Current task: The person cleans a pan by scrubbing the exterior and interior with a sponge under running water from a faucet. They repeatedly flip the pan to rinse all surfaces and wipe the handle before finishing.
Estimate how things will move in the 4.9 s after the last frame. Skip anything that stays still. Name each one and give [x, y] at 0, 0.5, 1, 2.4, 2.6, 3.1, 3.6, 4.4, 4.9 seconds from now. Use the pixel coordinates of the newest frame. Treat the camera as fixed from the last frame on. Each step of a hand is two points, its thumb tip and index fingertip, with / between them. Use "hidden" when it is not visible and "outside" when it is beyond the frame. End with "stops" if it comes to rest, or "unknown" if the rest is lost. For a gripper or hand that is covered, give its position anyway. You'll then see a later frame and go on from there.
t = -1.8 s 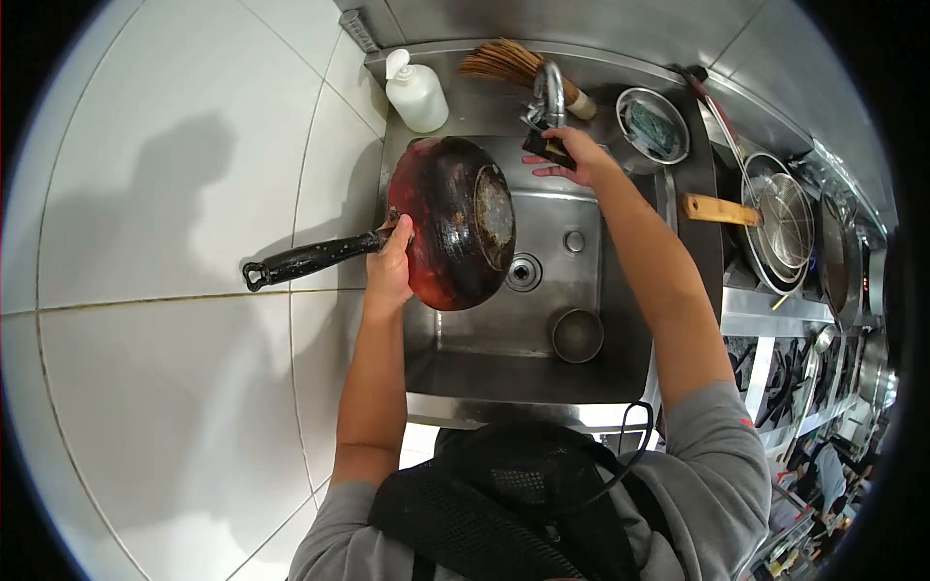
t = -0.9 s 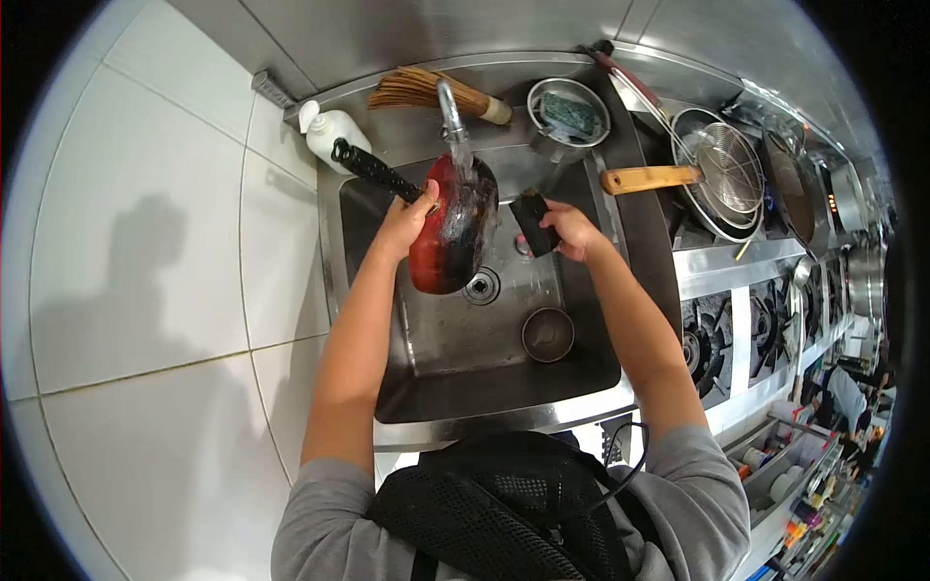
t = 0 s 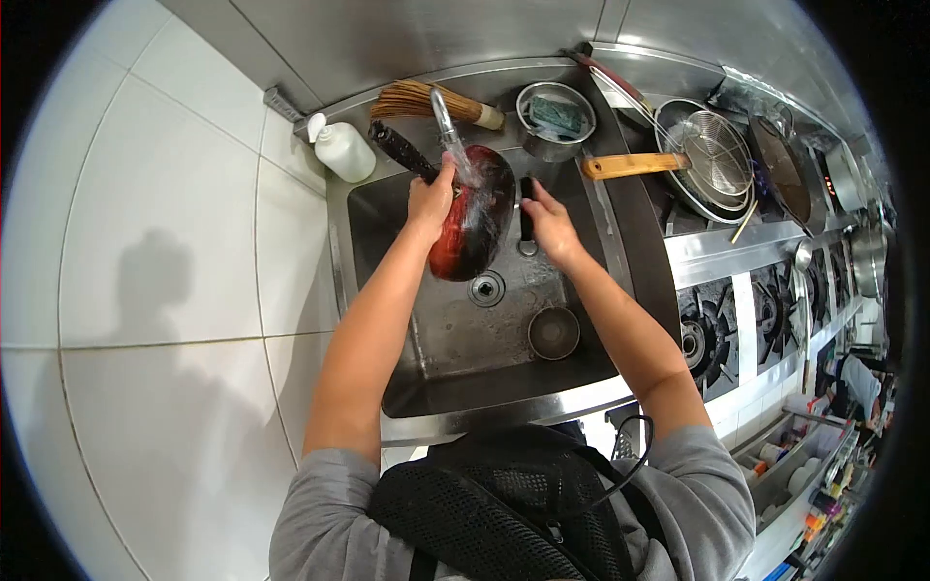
red and black frying pan: [471, 214] [448, 226] [445, 221] [452, 238] [437, 244] [461, 241] [457, 255] [449, 246] [464, 246]
left hand: [449, 152]/[448, 173] [417, 193]/[416, 206] [415, 199]/[421, 217] [392, 222]/[397, 227] [377, 224]/[386, 222] [409, 209]/[411, 212] [425, 206]/[424, 200] [407, 187]/[417, 187] [418, 201]/[427, 193]
right hand: [526, 196]/[529, 179] [446, 151]/[446, 143] [462, 146]/[449, 142] [501, 182]/[488, 192] [500, 243]/[496, 221] [493, 172]/[477, 172] [460, 210]/[447, 186] [476, 252]/[464, 216] [490, 192]/[482, 184]

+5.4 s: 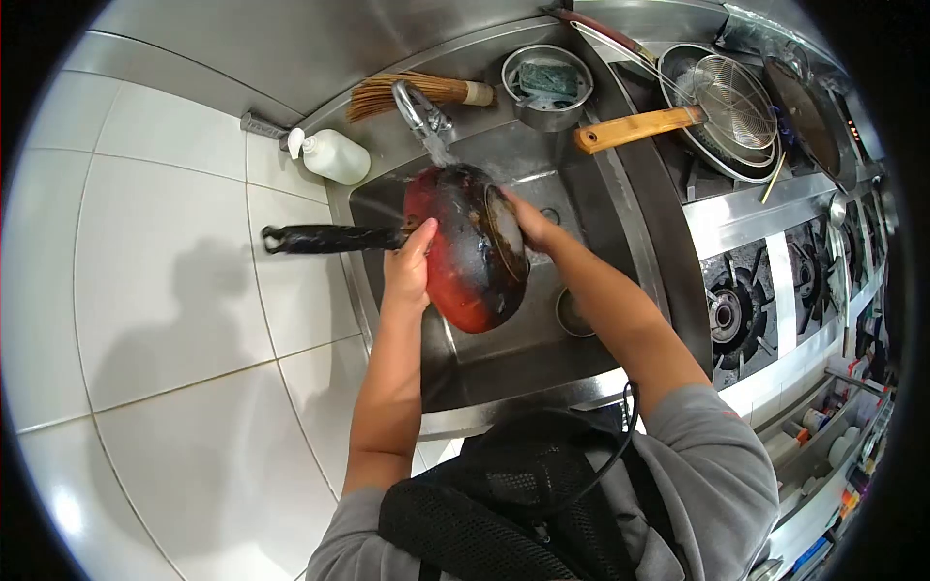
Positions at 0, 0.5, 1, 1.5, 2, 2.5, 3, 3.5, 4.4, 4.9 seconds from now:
red and black frying pan: [465, 248] [509, 194] [522, 206] [466, 241] [486, 271] [475, 283] [456, 293] [436, 328] [412, 382] [417, 380]
black scouring sponge: hidden hidden hidden [543, 183] [525, 158] [494, 212] [471, 251] [476, 305] [409, 348] [397, 341]
left hand: [429, 223]/[425, 204] [422, 159]/[425, 164] [429, 141]/[438, 155] [269, 376]/[307, 286] [470, 387]/[475, 384] [488, 353]/[481, 376] [480, 364]/[475, 385] [466, 395]/[463, 416] [456, 436]/[461, 452] [455, 433]/[460, 450]
right hand: [500, 183]/[475, 194] [593, 169]/[559, 171] [598, 200]/[555, 202] [535, 206]/[518, 206] [536, 189]/[521, 167] [471, 235]/[461, 198] [476, 282]/[452, 251] [488, 315]/[466, 290] [416, 372]/[411, 334] [410, 365]/[392, 322]

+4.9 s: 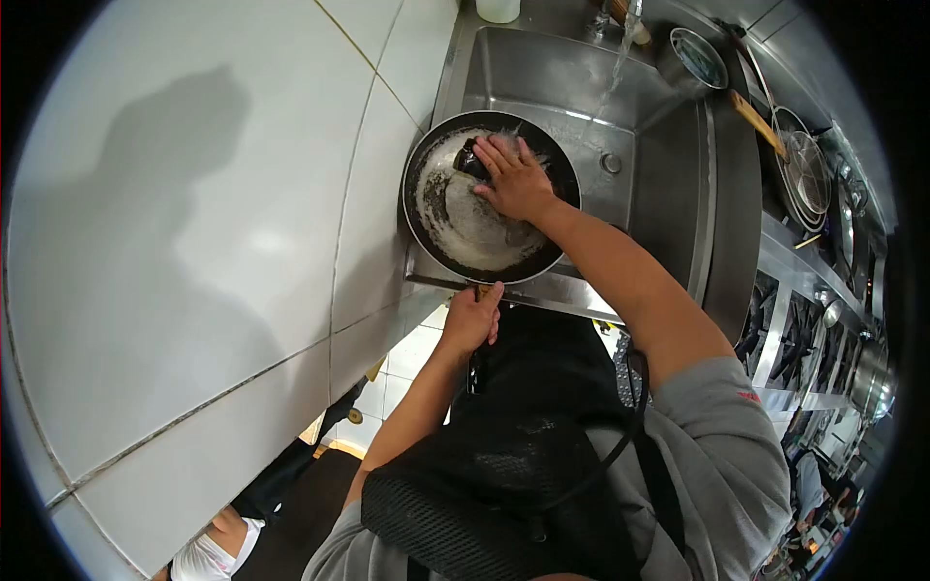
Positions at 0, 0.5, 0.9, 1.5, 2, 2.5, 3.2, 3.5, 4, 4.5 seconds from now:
black scouring sponge: [472, 160] [443, 197] [458, 219] [496, 142] [500, 247] [517, 236] [537, 187] [506, 251] [535, 197] [536, 167]
right hand: [470, 191]/[479, 138] [454, 221]/[453, 174] [473, 241]/[468, 196] [507, 156]/[497, 139] [527, 250]/[516, 235] [538, 232]/[520, 220] [558, 193]/[531, 199] [530, 252]/[519, 251] [548, 210]/[543, 207] [546, 174]/[530, 174]

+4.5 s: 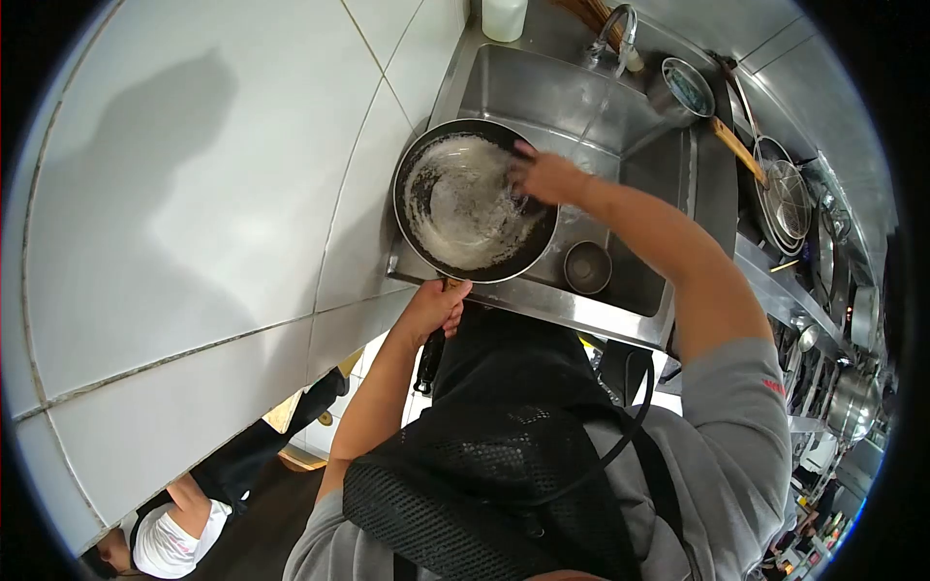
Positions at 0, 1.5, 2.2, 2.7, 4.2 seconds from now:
red and black frying pan: [475, 200] [483, 196] [614, 134] [615, 141] [576, 134]
black scouring sponge: [522, 179] [483, 257] [621, 245] [616, 270] [678, 79]
left hand: [470, 274]/[452, 302] [480, 271]/[465, 293] [552, 143]/[542, 134] [605, 93]/[601, 93] [552, 220]/[535, 228]
right hand: [530, 186]/[515, 185] [502, 254]/[502, 250] [634, 252]/[631, 255] [628, 279]/[625, 279] [586, 132]/[590, 102]

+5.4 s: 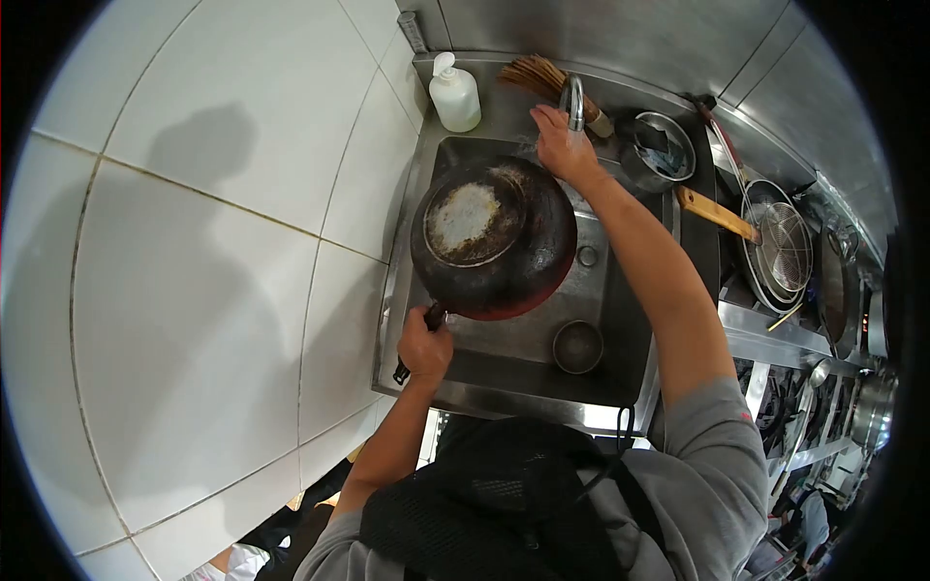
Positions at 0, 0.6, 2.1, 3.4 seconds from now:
red and black frying pan: [493, 238] [482, 219] [516, 272] [617, 520]
left hand: [441, 311]/[428, 309] [445, 311]/[430, 309] [430, 257]/[486, 228] [572, 550]/[651, 493]
right hand: [545, 128]/[539, 110] [549, 226]/[558, 190] [566, 419]/[581, 421] [550, 528]/[551, 529]

